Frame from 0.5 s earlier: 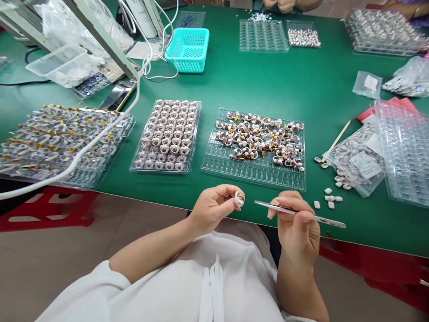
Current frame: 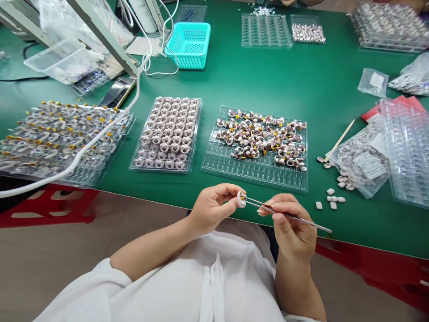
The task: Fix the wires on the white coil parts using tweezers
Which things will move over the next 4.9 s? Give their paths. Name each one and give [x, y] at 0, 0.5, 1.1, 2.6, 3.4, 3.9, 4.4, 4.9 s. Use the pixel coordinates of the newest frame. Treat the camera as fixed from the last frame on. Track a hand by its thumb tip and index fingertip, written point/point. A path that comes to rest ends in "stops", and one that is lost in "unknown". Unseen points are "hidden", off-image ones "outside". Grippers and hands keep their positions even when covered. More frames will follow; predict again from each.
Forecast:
white coil part with wires: [241, 199] [242, 198] [245, 208] [241, 196] [254, 194] [254, 194] [255, 194] [258, 198]
metal tweezers: [288, 215] [286, 211] [284, 202] [299, 242] [354, 197] [343, 192] [338, 190] [310, 217]
left hand: [245, 200]/[244, 197] [245, 199]/[245, 195] [248, 207]/[249, 205] [248, 197]/[245, 201] [257, 194]/[255, 198] [257, 193]/[256, 197] [258, 194]/[256, 196] [262, 197]/[262, 197]
right hand: [278, 215]/[274, 209] [275, 210]/[272, 205] [278, 201]/[275, 201] [288, 246]/[276, 238] [350, 193]/[341, 186] [342, 191]/[334, 186] [333, 186]/[328, 183] [290, 205]/[289, 200]

